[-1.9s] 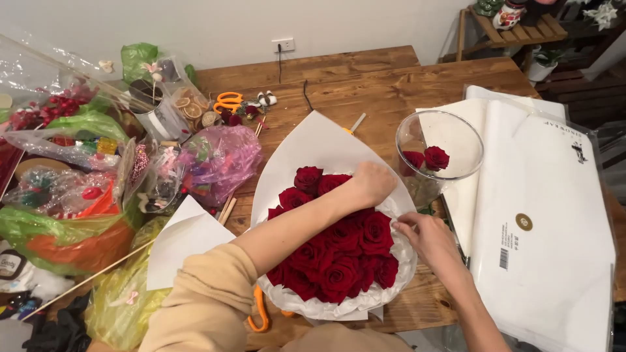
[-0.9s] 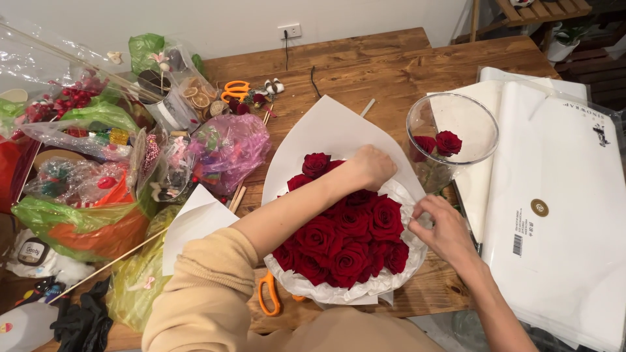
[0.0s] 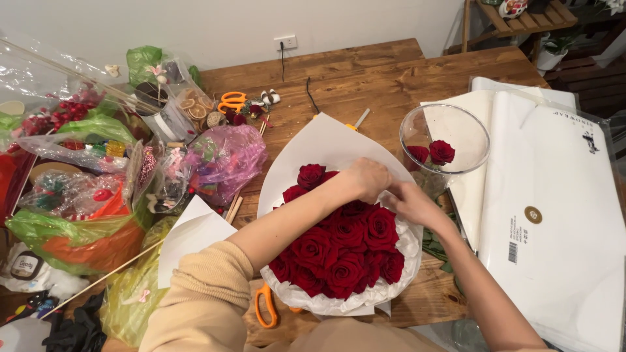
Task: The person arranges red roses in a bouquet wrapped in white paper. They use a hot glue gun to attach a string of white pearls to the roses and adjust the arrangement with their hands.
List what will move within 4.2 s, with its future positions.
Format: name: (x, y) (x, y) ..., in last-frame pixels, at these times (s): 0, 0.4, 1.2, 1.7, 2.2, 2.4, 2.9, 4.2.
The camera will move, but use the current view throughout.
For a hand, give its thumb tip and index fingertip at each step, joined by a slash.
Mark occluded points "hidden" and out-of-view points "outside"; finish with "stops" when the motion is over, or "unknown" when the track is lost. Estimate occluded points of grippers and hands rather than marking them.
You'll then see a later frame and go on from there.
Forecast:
red rose bouquet in white paper: (338, 230) (340, 232) (343, 230) (349, 228) (325, 225) stops
card of burgundy velvet ribbon: hidden hidden hidden (15, 181) (15, 181) (15, 181) (12, 167) (129, 185)
left hand: (373, 193)/(381, 185) (380, 193)/(385, 187) (383, 182)/(386, 177) (385, 179)/(389, 176) (223, 176)/(224, 170) (126, 218)/(129, 213) outside (58, 211)/(62, 231)
right hand: (386, 197)/(375, 191) (380, 200)/(377, 203) (395, 216)/(398, 208) (413, 208)/(412, 205) (365, 211)/(356, 208) (238, 241)/(231, 247) (168, 265)/(170, 264) (131, 257)/(166, 220)

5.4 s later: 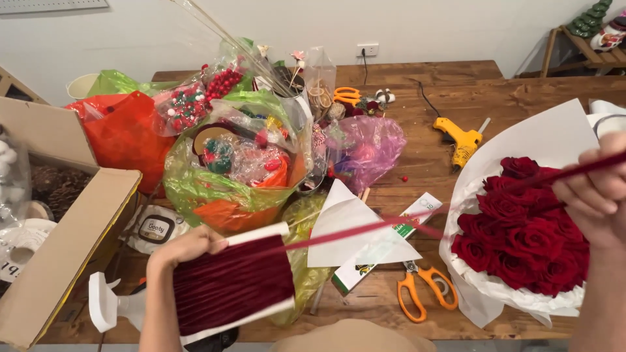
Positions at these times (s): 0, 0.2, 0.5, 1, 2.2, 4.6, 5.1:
card of burgundy velvet ribbon: (233, 284) (236, 275) (297, 247) stops
left hand: (226, 243)/(227, 263) (233, 240)/(222, 250) (373, 206)/(388, 199) (382, 48)/(371, 74) (331, 229)/(333, 209) (269, 96)/(269, 97) (270, 74)/(277, 75)
right hand: (612, 155)/(616, 175) (534, 150)/(529, 145) (488, 154)/(477, 168) (438, 168)/(425, 172) (360, 236)/(355, 237) unknown

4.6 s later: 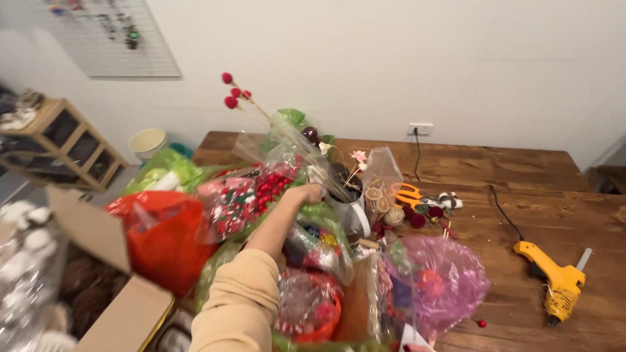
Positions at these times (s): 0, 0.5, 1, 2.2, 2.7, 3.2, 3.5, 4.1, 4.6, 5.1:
white spool of pearls: hidden hidden (312, 163) hidden hidden outside outside outside outside outside
left hand: (319, 201)/(318, 198) (321, 170)/(329, 170) (323, 178)/(303, 150) unknown

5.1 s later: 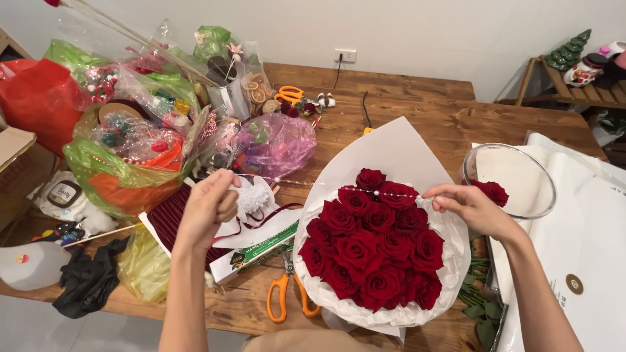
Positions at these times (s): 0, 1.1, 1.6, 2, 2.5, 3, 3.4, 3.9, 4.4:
string of white pearls: (352, 189) (359, 195) (374, 202) (377, 204) (414, 198) stops
left hand: (232, 173)/(240, 189) (254, 197)/(260, 203) (298, 192)/(298, 198) (322, 186)/(316, 180) (411, 205)/(417, 192) (400, 207)/(399, 202) (410, 196)/(410, 195) (410, 199)/(408, 196) (400, 201)/(401, 193)
right hand: (435, 201)/(423, 199) (414, 195)/(410, 186) (418, 206)/(416, 193) (416, 199)/(413, 189) (420, 198)/(419, 188) (415, 204)/(414, 196) (419, 208)/(415, 201) (413, 212)/(410, 207) (442, 203)/(428, 179)

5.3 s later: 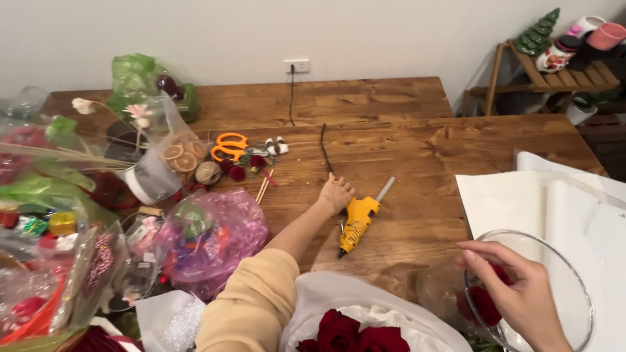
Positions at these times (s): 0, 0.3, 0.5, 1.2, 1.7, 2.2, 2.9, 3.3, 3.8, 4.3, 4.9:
yellow hot glue gun: (358, 215) (342, 201) (330, 141) outside outside outside outside outside outside outside outside
left hand: (348, 196)/(354, 189) (316, 186)/(324, 177) (305, 173)/(297, 153) outside (394, 329)/(402, 321) outside outside outside outside outside outside
right hand: (469, 259)/(459, 250) (490, 264)/(477, 256) (458, 272)/(441, 254) outside outside outside outside outside outside outside outside

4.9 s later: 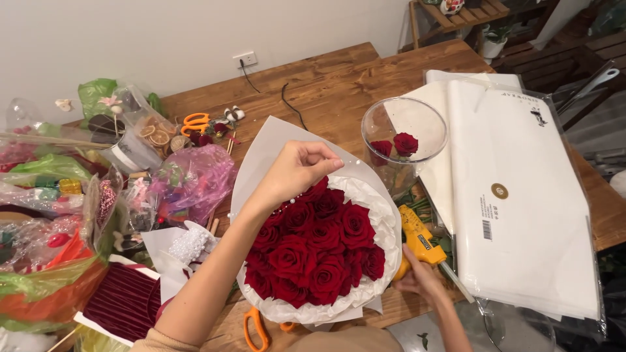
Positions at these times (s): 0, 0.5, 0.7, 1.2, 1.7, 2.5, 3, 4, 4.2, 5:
string of white pearls: (291, 200) (282, 210) (282, 209) (279, 206) hidden hidden hidden (303, 214) (292, 219) (281, 219)
left hand: (341, 162)/(339, 172) (329, 172)/(330, 173) (324, 170)/(325, 171) (329, 174)/(330, 176) (329, 190)/(331, 188) (336, 185)/(334, 176) (332, 184)/(333, 173) (324, 176)/(325, 173) (292, 165)/(293, 163) (249, 222)/(252, 219)
right hand: (402, 248)/(400, 262) (379, 201)/(374, 195) (351, 195)/(348, 193) (342, 216)/(339, 211) (342, 222)/(341, 223) (334, 202)/(337, 193) (336, 202)/(335, 196) (385, 157)/(370, 162) (369, 171)/(365, 175) (312, 198)/(307, 196)

